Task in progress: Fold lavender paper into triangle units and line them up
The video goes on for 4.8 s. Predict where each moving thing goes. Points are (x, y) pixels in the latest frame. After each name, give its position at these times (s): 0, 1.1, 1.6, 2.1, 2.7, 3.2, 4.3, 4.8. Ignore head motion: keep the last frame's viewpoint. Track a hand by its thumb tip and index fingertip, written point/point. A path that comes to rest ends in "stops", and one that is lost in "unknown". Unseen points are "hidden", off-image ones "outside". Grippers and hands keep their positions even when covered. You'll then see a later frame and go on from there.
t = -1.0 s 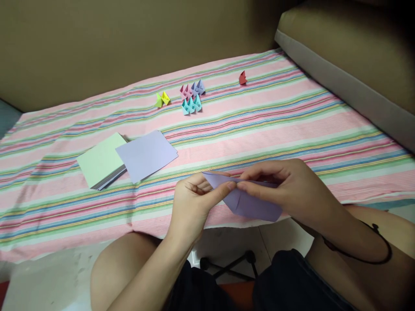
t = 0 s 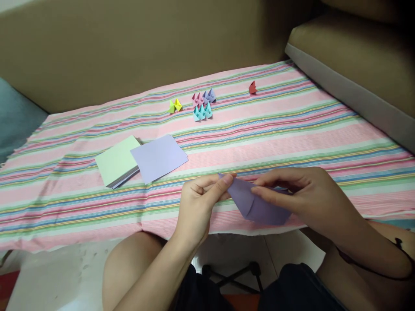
folded lavender paper: (257, 204) (255, 201) (265, 193) (257, 210) (265, 208) (258, 205) (246, 202) (251, 201)
left hand: (232, 176)/(237, 187) (242, 189)/(235, 182) (208, 167)/(206, 166) (245, 192)/(237, 187) (232, 184)/(229, 182) (227, 177)/(224, 173) (217, 167)/(217, 170) (229, 172)/(231, 179)
right hand: (252, 189)/(250, 190) (254, 190)/(252, 194) (263, 182)/(264, 184) (248, 197)/(248, 198) (251, 191)/(250, 190) (249, 188)/(248, 189) (241, 188)/(241, 185) (244, 183)/(244, 182)

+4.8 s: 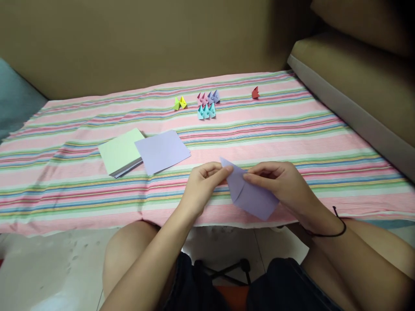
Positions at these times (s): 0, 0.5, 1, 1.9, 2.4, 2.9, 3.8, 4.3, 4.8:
folded lavender paper: (250, 193) (252, 195) (254, 186) (254, 183) (255, 179) (253, 177) (249, 180) (242, 180) (248, 166)
left hand: (231, 166)/(233, 172) (240, 174)/(240, 182) (246, 186)/(242, 186) (242, 193)/(244, 177) (244, 182)/(246, 190) (240, 179)/(243, 183) (240, 178)/(238, 180) (231, 175)/(232, 173) (207, 171)/(217, 160)
right hand: (244, 176)/(243, 177) (245, 175)/(245, 177) (250, 170)/(250, 172) (250, 167)/(252, 167) (252, 163)/(254, 163) (251, 162)/(253, 163) (247, 165)/(248, 166) (247, 168)/(248, 170) (253, 180)/(243, 181)

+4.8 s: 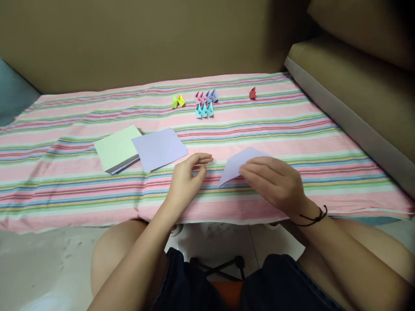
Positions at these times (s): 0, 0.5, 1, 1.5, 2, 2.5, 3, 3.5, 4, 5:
folded lavender paper: (243, 164) (239, 178) (240, 179) (242, 177) (243, 176) (241, 177) (241, 176) (241, 177) stops
left hand: (204, 168)/(214, 158) (223, 191)/(231, 186) (224, 189)/(232, 182) (228, 193)/(233, 182) (228, 193)/(234, 181) (224, 205)/(230, 188) (223, 198)/(225, 199) (220, 209)/(219, 209) (223, 200)/(225, 196) (219, 195)/(229, 172)
right hand: (248, 177)/(238, 178) (243, 192)/(235, 190) (246, 199)/(236, 192) (248, 201)/(236, 191) (247, 198)/(232, 189) (245, 196)/(232, 189) (243, 195)/(231, 191) (245, 196)/(226, 188) stops

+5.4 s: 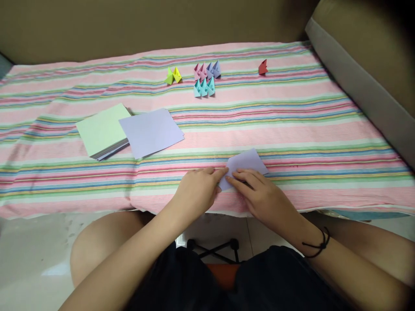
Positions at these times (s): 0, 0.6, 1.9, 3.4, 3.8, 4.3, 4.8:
folded lavender paper: (244, 166) (242, 168) (232, 187) (227, 160) (220, 163) stops
left hand: (215, 184)/(227, 168) (218, 207)/(207, 213) (212, 141)/(213, 149) (218, 147)/(213, 140) (211, 144)/(207, 141) (213, 146)/(208, 139) (215, 147)/(213, 139)
right hand: (243, 189)/(228, 177) (242, 187)/(230, 177) (229, 172)/(227, 166) (239, 154)/(237, 145) (251, 142)/(234, 149) (233, 159)/(228, 155) (237, 156)/(232, 154)

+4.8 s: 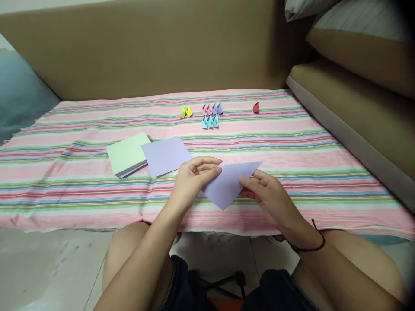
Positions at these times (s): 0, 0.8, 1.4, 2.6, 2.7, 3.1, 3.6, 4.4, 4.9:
folded lavender paper: (228, 182) (226, 189) (245, 178) (245, 186) (244, 188) (245, 188) stops
left hand: (223, 168)/(221, 163) (223, 173)/(226, 172) (234, 194)/(245, 196) (243, 204)/(247, 195) (247, 215)/(252, 200) (247, 220)/(250, 201) (248, 218)/(248, 198) (250, 221)/(255, 201) (251, 221)/(258, 202)
right hand: (240, 176)/(236, 174) (243, 176)/(245, 160) (257, 172)/(248, 178) (254, 198)/(254, 204) (255, 198)/(254, 205) (254, 199)/(256, 206) (254, 199)/(255, 206) (261, 194)/(250, 191) (260, 192)/(250, 191)

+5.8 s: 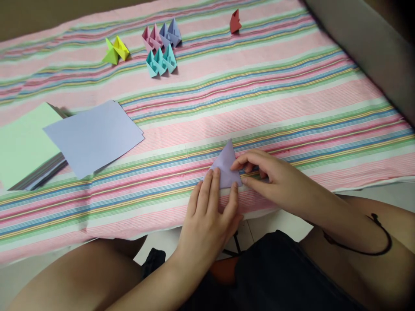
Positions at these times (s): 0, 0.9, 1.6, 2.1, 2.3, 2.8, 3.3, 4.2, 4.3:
folded lavender paper: (226, 168) (224, 169) (221, 166) (221, 175) (221, 175) (219, 176) (220, 176) (220, 172) (220, 173)
left hand: (239, 212)/(237, 185) (239, 212)/(230, 186) (237, 211)/(231, 188) (240, 222)/(234, 196) (237, 220)/(227, 197) (226, 222)/(210, 202) (217, 219)/(205, 206) (230, 215)/(219, 191) (226, 213)/(213, 192)
right hand: (249, 176)/(233, 171) (246, 178)/(231, 171) (232, 182)/(212, 172) (233, 185)/(211, 174) (233, 185)/(211, 174) (234, 185)/(210, 175) (234, 185)/(210, 175) (236, 186)/(217, 179) (236, 186)/(218, 178)

